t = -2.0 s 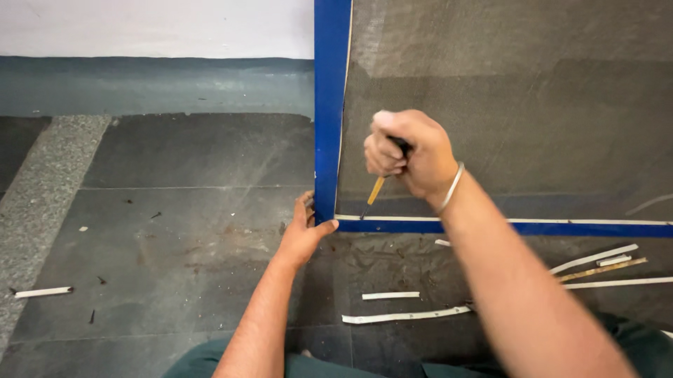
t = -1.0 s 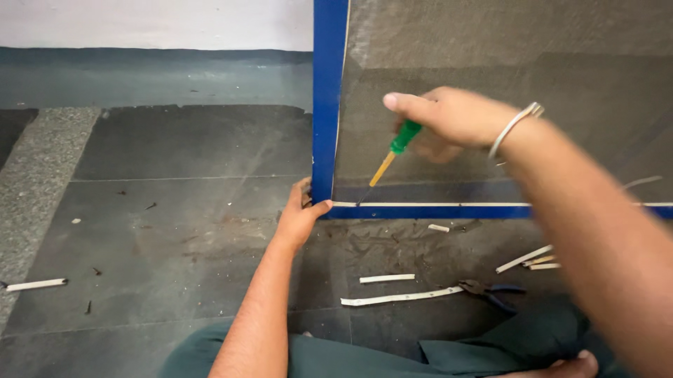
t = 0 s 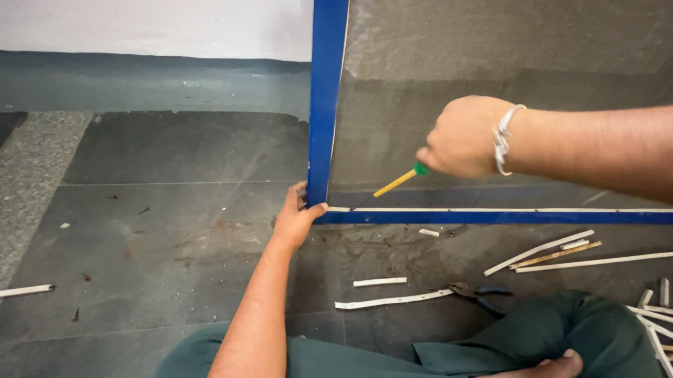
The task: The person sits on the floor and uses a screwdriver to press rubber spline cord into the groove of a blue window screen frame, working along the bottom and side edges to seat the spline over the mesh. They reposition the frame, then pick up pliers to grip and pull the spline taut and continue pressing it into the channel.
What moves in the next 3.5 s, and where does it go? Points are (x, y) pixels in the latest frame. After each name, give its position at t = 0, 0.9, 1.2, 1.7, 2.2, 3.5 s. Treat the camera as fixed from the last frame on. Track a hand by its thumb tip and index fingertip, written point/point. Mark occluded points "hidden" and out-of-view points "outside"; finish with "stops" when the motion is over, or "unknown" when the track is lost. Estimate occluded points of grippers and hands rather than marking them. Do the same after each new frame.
green-handled screwdriver with yellow shaft: (402, 180) (388, 183) (399, 186) (409, 186) (409, 183) (469, 175)
blue window screen frame: (494, 89) (490, 101) (493, 99) (493, 100) (490, 104) (501, 115)
left hand: (328, 202)/(308, 176) (329, 204)/(318, 199) (351, 229)/(343, 210) (352, 223)/(343, 205) (355, 223)/(346, 207) (360, 210)/(351, 210)
right hand: (449, 163)/(446, 154) (418, 176)/(418, 159) (424, 184)/(444, 185) (433, 184)/(444, 185) (433, 178)/(453, 180) (526, 179)/(506, 161)

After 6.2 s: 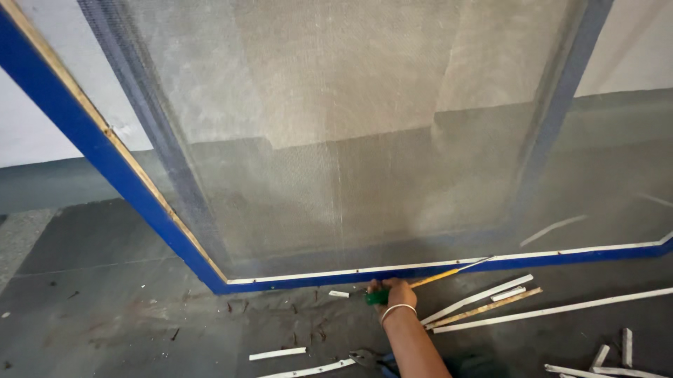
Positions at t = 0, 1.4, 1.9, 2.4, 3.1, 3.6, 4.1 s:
green-handled screwdriver with yellow shaft: (429, 279) hidden hidden hidden (474, 261) (235, 332) (248, 327)
blue window screen frame: (379, 131) (156, 124) (243, 138) (212, 154) (215, 180) stops
right hand: (384, 275)/(386, 271) (450, 171)/(467, 141) unknown

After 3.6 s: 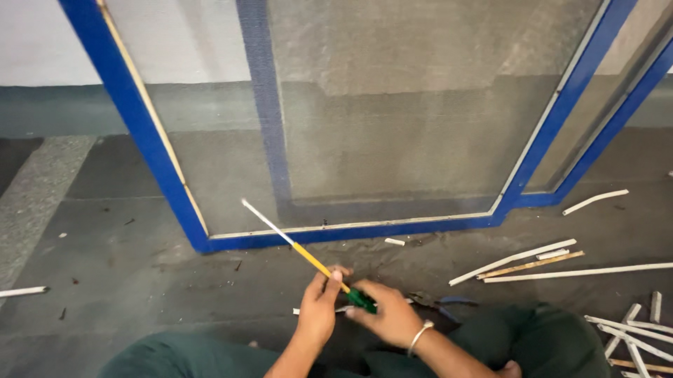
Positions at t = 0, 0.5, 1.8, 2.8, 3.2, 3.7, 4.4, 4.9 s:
green-handled screwdriver with yellow shaft: (317, 264) (326, 261) (300, 269) (307, 273) (304, 272) (301, 267) (309, 270) (293, 264)
blue-handled pliers: (437, 305) (437, 305) (372, 290) (361, 288) (366, 289) (366, 283) (354, 285) (368, 275)
left hand: (336, 274)/(345, 274) (344, 277)/(351, 280) (326, 260)/(324, 251) (326, 261)/(325, 251) (323, 260)/(322, 251) (321, 259)/(320, 250) (325, 262)/(324, 254) (311, 255)/(309, 249)
right hand: (351, 312)/(354, 289) (351, 293)/(352, 292) (363, 305)/(366, 293) (359, 307)/(367, 305) (361, 303)/(370, 310) (357, 296)/(371, 306) (352, 301)/(361, 319) (359, 292)/(372, 302)

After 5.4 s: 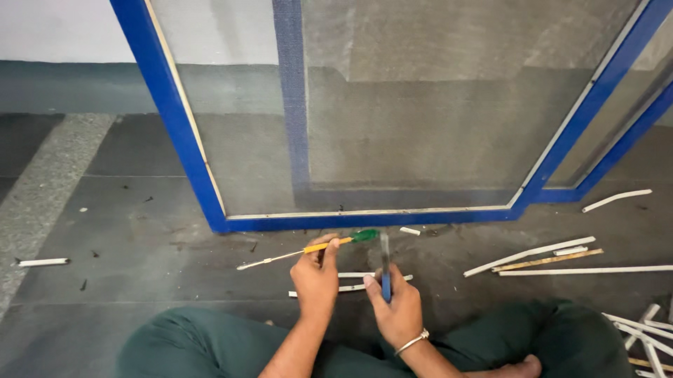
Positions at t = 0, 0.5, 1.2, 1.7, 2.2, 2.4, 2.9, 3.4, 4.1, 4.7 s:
green-handled screwdriver with yellow shaft: (317, 247) (289, 239) (220, 230) (358, 242) (362, 245) (365, 249) (363, 259) (363, 299) (371, 283) (325, 267)
left hand: (334, 241)/(332, 237) (297, 232)/(301, 231) (227, 228)/(242, 227) (347, 252)/(345, 240) (342, 254)/(342, 242) (339, 257)/(339, 245) (338, 265)/(338, 253) (335, 294)/(337, 291) (353, 289)/(354, 286) (364, 258)/(347, 248)
right hand: (369, 280)/(378, 280) (382, 284)/(400, 285) (364, 302)/(366, 285) (441, 246)/(441, 232) (446, 248)/(446, 232) (451, 259)/(446, 242) (447, 270)/(439, 257) (433, 297)/(425, 297) (431, 264)/(423, 262) (383, 262)/(397, 247)

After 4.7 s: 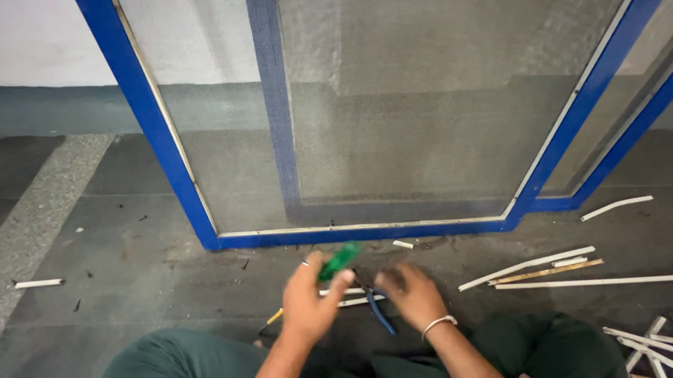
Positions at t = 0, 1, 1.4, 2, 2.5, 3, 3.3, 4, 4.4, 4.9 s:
green-handled screwdriver with yellow shaft: (310, 286) (350, 187) (401, 183) (398, 177) (380, 167) (378, 161) (373, 158) (371, 154) (371, 149) (368, 158)
blue-handled pliers: (372, 300) (421, 243) (422, 240) (467, 156) (645, 65) (418, 142) (584, 22) (408, 121) (455, 61) (442, 168)
left hand: (349, 276)/(333, 265) (347, 165)/(341, 189) (414, 195)/(402, 198) (415, 194)/(405, 196) (400, 181)/(387, 190) (397, 174)/(388, 181) (396, 171)/(386, 179) (391, 167)/(383, 175) (395, 162)/(387, 170) (389, 166)/(378, 175)
right hand: (373, 277)/(388, 262) (409, 262)/(409, 251) (413, 260)/(408, 249) (470, 167)/(483, 146) (508, 97)/(496, 100) (449, 145)/(444, 130) (513, 83)/(519, 67) (445, 138)/(438, 121) (446, 108)/(449, 93) (438, 190)/(443, 188)

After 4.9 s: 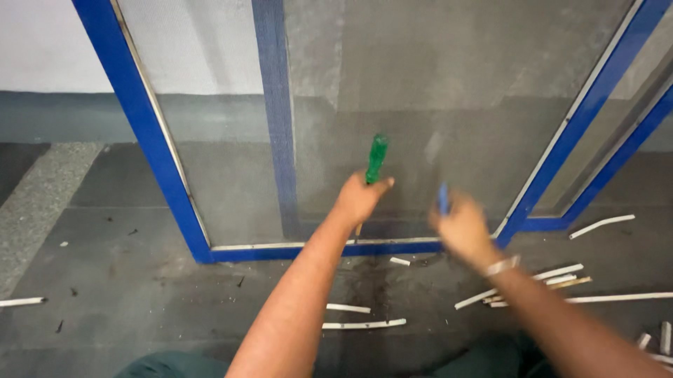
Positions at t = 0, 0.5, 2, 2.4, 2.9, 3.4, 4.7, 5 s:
green-handled screwdriver with yellow shaft: (371, 178) (368, 184) (400, 303) (395, 239) (402, 298) (419, 249) (419, 250) (423, 256)
blue window screen frame: (357, 124) (353, 127) (353, 125) (351, 131) (354, 126) (349, 131) stops
blue-handled pliers: (442, 189) (436, 303) stops
left hand: (389, 185)/(378, 193) (328, 263)/(329, 238) (326, 257)/(330, 241) (327, 259)/(330, 240) (326, 261)/(330, 238) (327, 258)/(329, 238) (330, 246)/(329, 241) (331, 247)/(331, 239)
right hand: (437, 210)/(442, 207) (392, 152)/(391, 138) (438, 356)/(424, 317) (423, 251)/(410, 231) (434, 349)/(423, 319) (463, 263)/(452, 254) (471, 269)/(447, 253) (474, 276)/(457, 258)

